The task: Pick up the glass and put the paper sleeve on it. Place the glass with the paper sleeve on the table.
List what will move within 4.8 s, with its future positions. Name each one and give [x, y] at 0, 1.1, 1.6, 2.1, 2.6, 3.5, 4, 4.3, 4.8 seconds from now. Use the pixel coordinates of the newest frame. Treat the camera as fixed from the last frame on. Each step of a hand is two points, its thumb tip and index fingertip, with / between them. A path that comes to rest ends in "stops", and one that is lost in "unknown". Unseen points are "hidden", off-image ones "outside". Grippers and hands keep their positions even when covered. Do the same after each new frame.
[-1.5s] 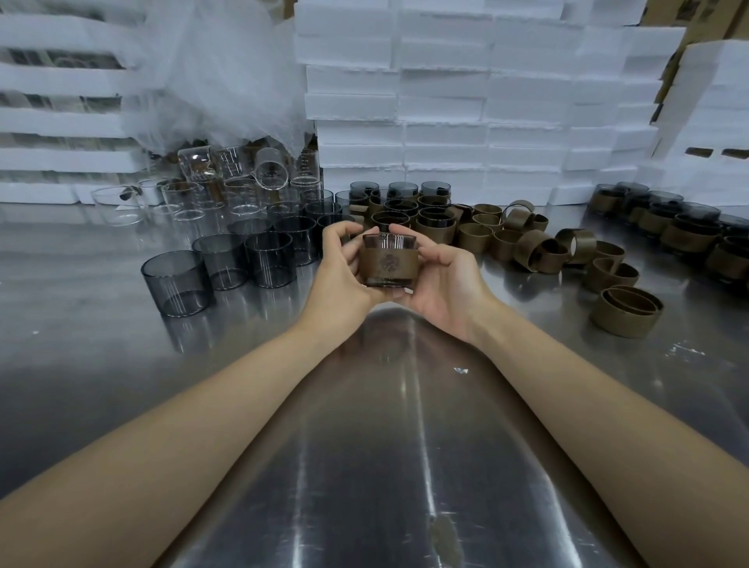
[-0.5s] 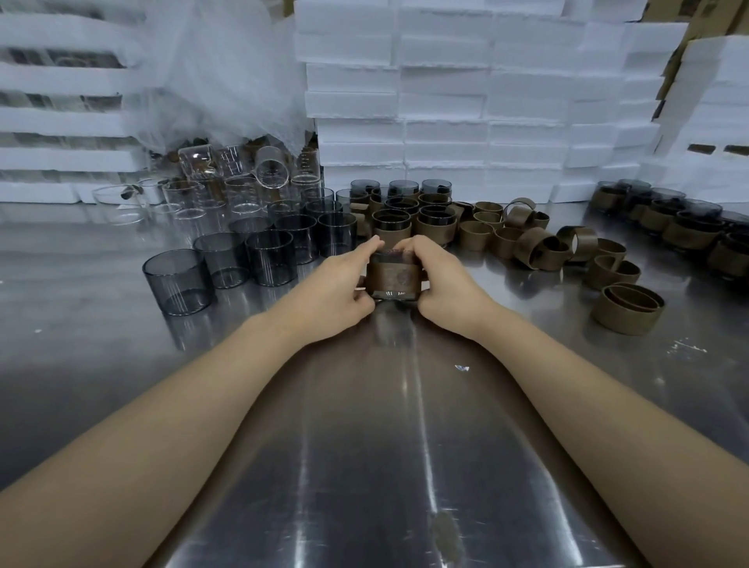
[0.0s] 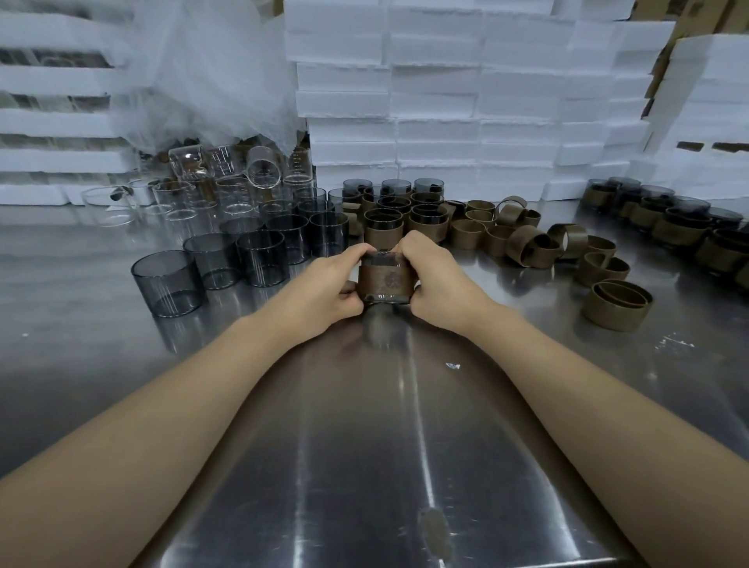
smoky ribbed glass with brown paper sleeve: [385, 278] [382, 279] [379, 274] [371, 272] [372, 274] [393, 268] [397, 243] [403, 226] [403, 226]
smoky ribbed glass: [263, 258] [263, 258] [263, 258] [263, 258] [263, 258] [263, 258] [263, 258] [257, 254] [350, 266]
left hand: [362, 300]/[382, 258] [356, 300]/[376, 257] [371, 302]/[376, 243] [371, 301]/[366, 252] [371, 304]/[369, 256] [355, 294]/[373, 254] [325, 262]/[327, 221] [323, 277]/[297, 232] [357, 265]/[362, 230]
right hand: [414, 289]/[399, 270] [409, 298]/[390, 263] [401, 296]/[385, 247] [389, 300]/[401, 260] [395, 301]/[403, 263] [386, 293]/[393, 246] [395, 281]/[380, 258] [400, 282]/[396, 247] [396, 291]/[393, 255]

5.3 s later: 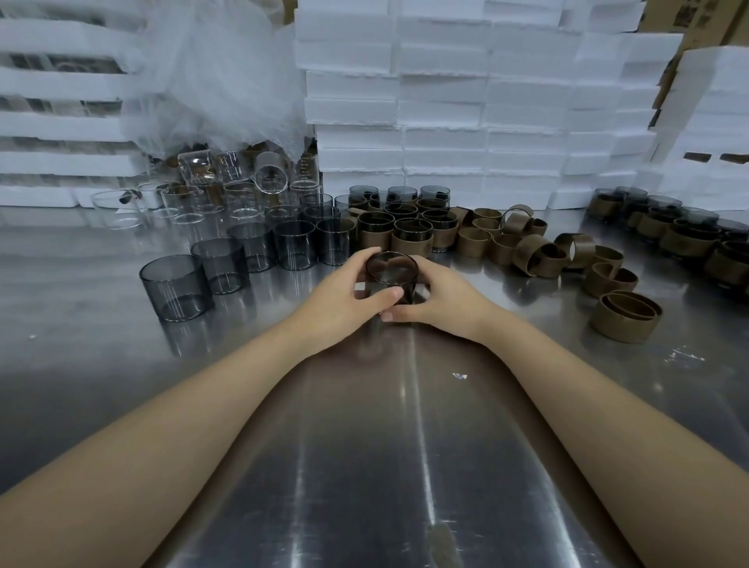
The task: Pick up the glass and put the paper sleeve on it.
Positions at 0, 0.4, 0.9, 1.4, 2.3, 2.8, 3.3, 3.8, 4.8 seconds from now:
left hand: [399, 287]/[384, 245] [398, 290]/[386, 237] [382, 270]/[384, 248] [382, 261]/[379, 252] [406, 299]/[392, 251] [388, 296]/[390, 252] [378, 271]/[384, 250] [349, 239]/[375, 249] [378, 240]/[401, 237]
right hand: [379, 316]/[381, 266] [387, 301]/[386, 240] [394, 311]/[394, 252] [385, 299]/[373, 250] [383, 308]/[373, 255] [394, 315]/[390, 257] [394, 312]/[386, 254] [373, 309]/[377, 252] [397, 237]/[369, 286]

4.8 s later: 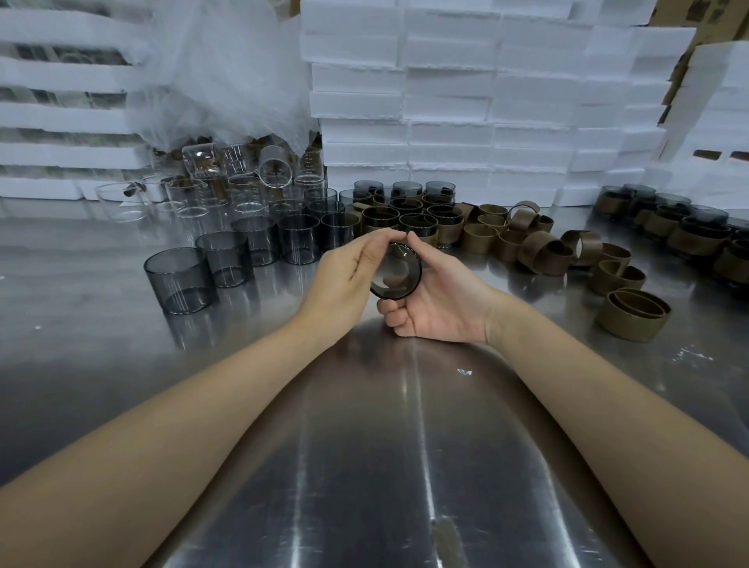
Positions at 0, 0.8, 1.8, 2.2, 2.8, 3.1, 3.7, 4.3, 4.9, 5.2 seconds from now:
smoky ribbed glass: [393, 269] [375, 274] [406, 255] [391, 245] [404, 251] [375, 284] [367, 250] [380, 253] [420, 258] [397, 260]
left hand: [383, 234]/[406, 232] [373, 227]/[389, 251] [429, 273]/[407, 205] [405, 250]/[359, 196] [406, 259]/[393, 208] [343, 220]/[382, 240] [352, 223]/[375, 238] [376, 235]/[379, 247] [430, 287]/[423, 231] [423, 278]/[374, 208]
right hand: [402, 232]/[374, 281] [384, 242]/[349, 300] [408, 224]/[368, 249] [405, 227]/[382, 267] [389, 282]/[414, 266] [366, 320]/[390, 285] [373, 287]/[381, 216] [354, 285]/[400, 216] [398, 274]/[409, 248] [383, 279]/[405, 263]

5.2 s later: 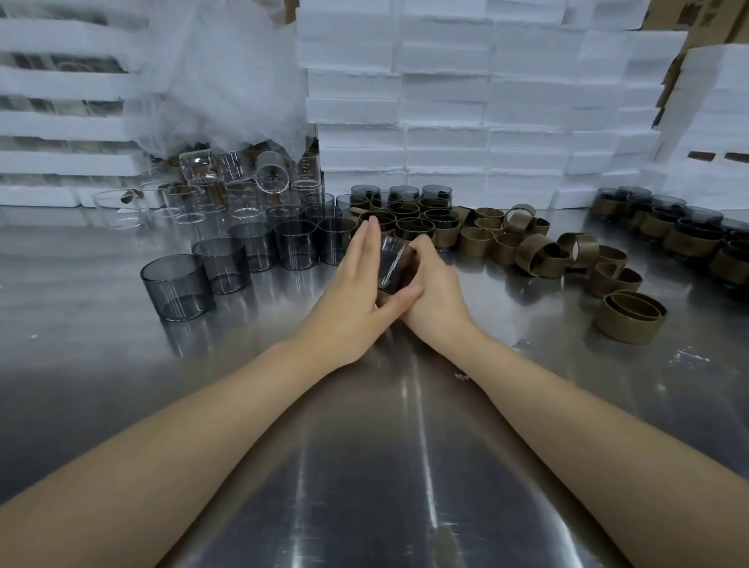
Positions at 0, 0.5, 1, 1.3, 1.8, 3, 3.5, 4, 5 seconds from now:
smoky ribbed glass: [393, 265] [374, 264] [391, 269] [353, 283] [380, 248] [370, 270] [380, 268] stops
brown paper sleeve: [531, 254] [531, 254] [531, 254] [531, 254] [531, 254] [528, 248] [482, 230] [438, 243] [459, 238]
brown paper sleeve: [551, 261] [551, 261] [551, 261] [551, 261] [551, 261] [556, 256] [463, 256] [426, 280] [433, 273]
left hand: [419, 283]/[370, 213] [395, 262]/[400, 261] [389, 259]/[361, 226] [318, 228]/[366, 249] [342, 233]/[389, 249] [365, 231]/[375, 237] [365, 251]/[385, 251] [368, 267]/[379, 248] [370, 268]/[379, 251]
right hand: [380, 284]/[402, 268] [357, 304]/[374, 254] [377, 301]/[376, 257] [352, 314]/[353, 258] [368, 283]/[391, 243] [502, 252]/[516, 238] [478, 229]/[479, 213] [458, 223]/[445, 211] [474, 217]/[460, 223]

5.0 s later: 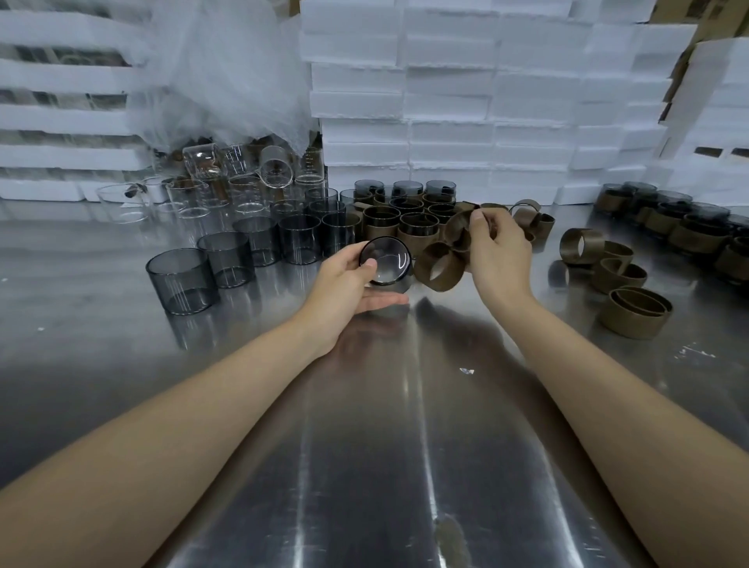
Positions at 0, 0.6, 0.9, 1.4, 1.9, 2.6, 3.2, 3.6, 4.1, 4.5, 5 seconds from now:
smoky ribbed glass: [385, 263] [385, 264] [387, 264] [399, 268] [395, 261] [395, 259] [392, 258] [388, 246] [401, 250] [409, 240] [418, 251]
brown paper sleeve: [465, 232] [457, 231] [457, 229] [430, 231] [398, 249] [398, 245] [393, 254] [389, 245] [402, 258] [407, 252] [414, 261]
brown paper sleeve: [439, 267] [431, 273] [482, 261] stops
left hand: [375, 263]/[384, 246] [375, 263]/[384, 246] [374, 263]/[385, 245] [391, 265]/[390, 235] [395, 259]/[402, 238] [390, 259]/[403, 242] [381, 271]/[398, 245] [376, 254]/[385, 230] [380, 226]/[397, 240] [385, 220]/[405, 231] [396, 233]/[415, 232]
right hand: [479, 212]/[465, 217] [469, 210]/[463, 213] [467, 209]/[467, 211] [437, 208]/[430, 208] [408, 224]/[391, 222] [417, 240]/[401, 209] [422, 245]/[394, 225] [400, 229]/[382, 237] [417, 211]/[400, 209] [420, 211]/[412, 198] [415, 210]/[409, 224]

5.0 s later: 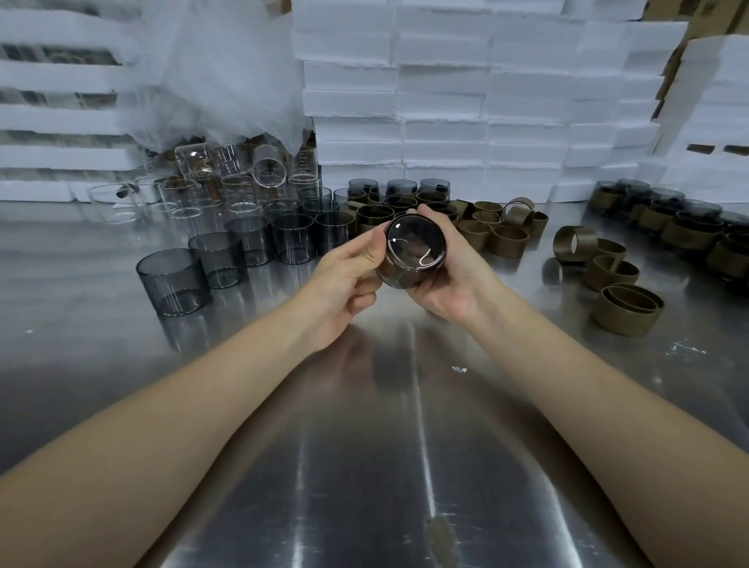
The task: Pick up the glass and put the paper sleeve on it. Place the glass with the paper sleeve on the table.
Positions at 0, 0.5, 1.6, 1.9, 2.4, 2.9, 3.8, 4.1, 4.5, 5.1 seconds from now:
smoky ribbed glass: [411, 249] [407, 262] [378, 256] [375, 270] [395, 250] [416, 241] [444, 234] stops
brown paper sleeve: [406, 260] [407, 251] [378, 259] [374, 273] [395, 253] [415, 246] [444, 239] stops
smoky ribbed glass: [293, 239] [293, 239] [293, 239] [293, 239] [293, 239] [292, 236] [339, 259] [339, 262] [383, 257] [394, 252]
left hand: [388, 232]/[407, 230] [422, 281]/[402, 223] [385, 293]/[372, 223] [368, 300]/[368, 236] [330, 268]/[355, 255] [307, 275]/[310, 254] [353, 258]/[345, 215] [361, 264]/[305, 227] [400, 284]/[377, 218] [382, 268]/[381, 223]
right hand: [408, 208]/[402, 223] [409, 212]/[398, 215] [409, 260]/[390, 222] [383, 260]/[379, 252] [398, 264]/[379, 259] [400, 283]/[391, 263] [408, 280]/[412, 265] [386, 291]/[387, 258] [370, 298]/[381, 231] [372, 290]/[395, 228]

